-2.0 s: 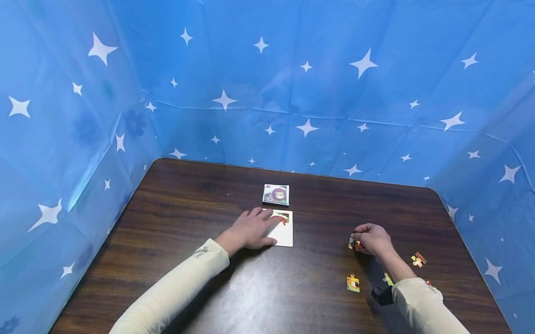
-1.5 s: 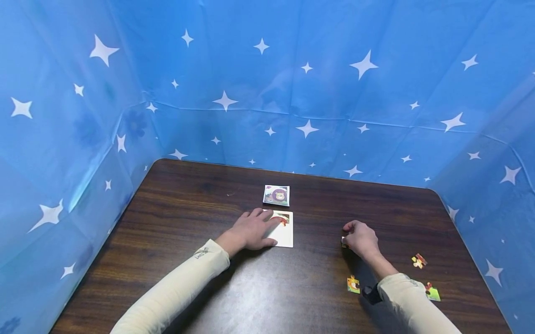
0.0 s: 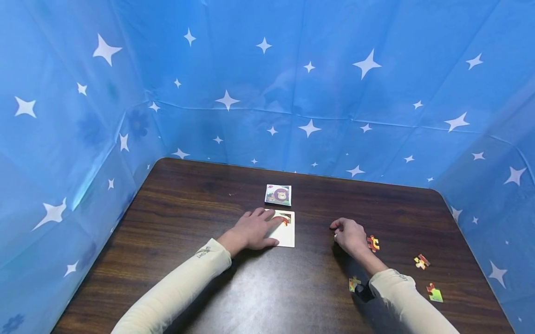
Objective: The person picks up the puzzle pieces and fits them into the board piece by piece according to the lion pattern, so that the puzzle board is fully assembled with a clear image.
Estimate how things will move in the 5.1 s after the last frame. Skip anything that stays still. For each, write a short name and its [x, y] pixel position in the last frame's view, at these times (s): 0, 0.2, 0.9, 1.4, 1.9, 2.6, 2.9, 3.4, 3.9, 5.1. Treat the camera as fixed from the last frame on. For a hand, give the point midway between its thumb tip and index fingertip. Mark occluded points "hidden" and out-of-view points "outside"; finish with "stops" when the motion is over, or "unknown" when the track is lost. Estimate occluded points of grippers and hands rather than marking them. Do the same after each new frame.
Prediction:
green and orange puzzle piece: [337, 237] [336, 234] [313, 214] [294, 216] [278, 221] [266, 224] stops
right hand: [324, 227] [323, 225] [305, 202] [285, 201] [270, 205] [260, 209] [261, 214] [263, 211] [262, 209] [293, 203]

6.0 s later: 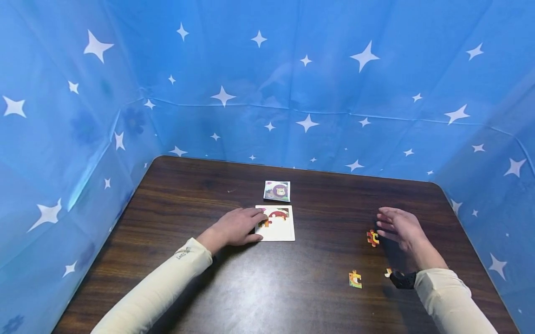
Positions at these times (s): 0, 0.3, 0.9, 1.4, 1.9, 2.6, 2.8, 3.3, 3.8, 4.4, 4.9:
red and yellow puzzle piece: [373, 238] [373, 238] [373, 238] [369, 240] [366, 237] [366, 235] [365, 229] [355, 216] [330, 208] [303, 212] [283, 220]
right hand: [368, 207] [374, 214] [362, 222] [354, 227] [352, 226] [352, 222] [352, 218] [342, 203] [319, 198] [296, 202] [278, 210]

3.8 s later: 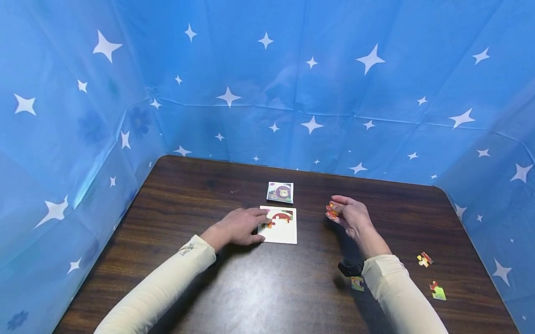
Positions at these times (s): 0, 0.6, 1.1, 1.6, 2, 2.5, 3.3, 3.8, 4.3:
red and yellow puzzle piece: [334, 210] [306, 214] [286, 221] [278, 221] stops
right hand: [322, 199] [299, 204] [281, 211] [274, 213] [274, 214] [274, 213] [276, 209] [296, 204] [327, 195]

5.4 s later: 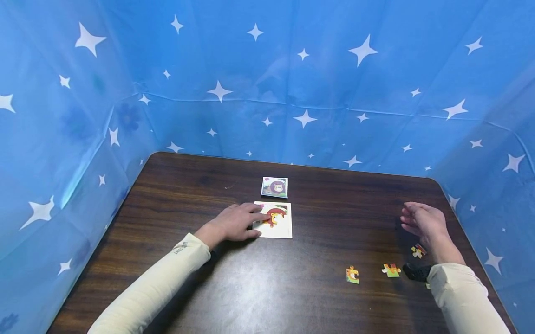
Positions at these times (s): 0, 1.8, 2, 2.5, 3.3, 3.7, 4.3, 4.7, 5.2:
yellow and brown puzzle piece: [419, 250] [419, 250] [419, 250] [413, 248] [407, 247] [409, 244] [398, 224] [362, 210] [333, 202]
right hand: [392, 202] [410, 236] [407, 236] [399, 237] [391, 236] [395, 232] [385, 215] [354, 201] [327, 195]

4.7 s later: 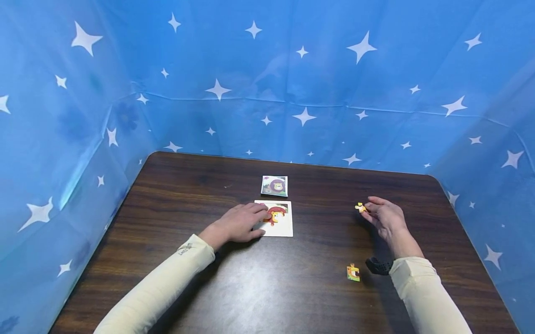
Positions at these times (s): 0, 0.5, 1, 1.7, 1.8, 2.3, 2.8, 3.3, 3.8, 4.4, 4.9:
yellow and brown puzzle piece: [362, 208] [333, 200] [304, 207] [284, 214] stops
right hand: [353, 199] [327, 193] [300, 197] [279, 204] [278, 205] [278, 206] [281, 206] [281, 207] [280, 206] [288, 202] [326, 199]

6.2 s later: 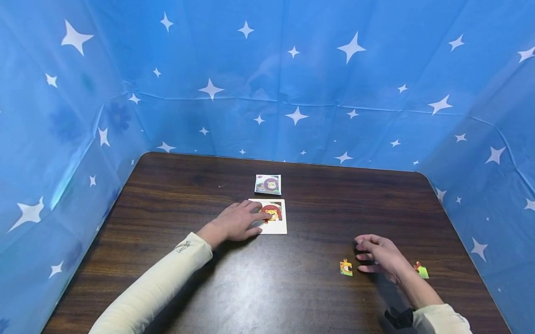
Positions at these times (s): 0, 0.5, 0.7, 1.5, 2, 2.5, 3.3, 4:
yellow, orange and green puzzle piece: [346, 267] [346, 267] [345, 267] [338, 261] [332, 258] [330, 250] [313, 217] [289, 205]
right hand: [345, 236] [338, 244] [335, 246] [326, 255] [322, 252] [317, 244] [304, 207] [281, 196]

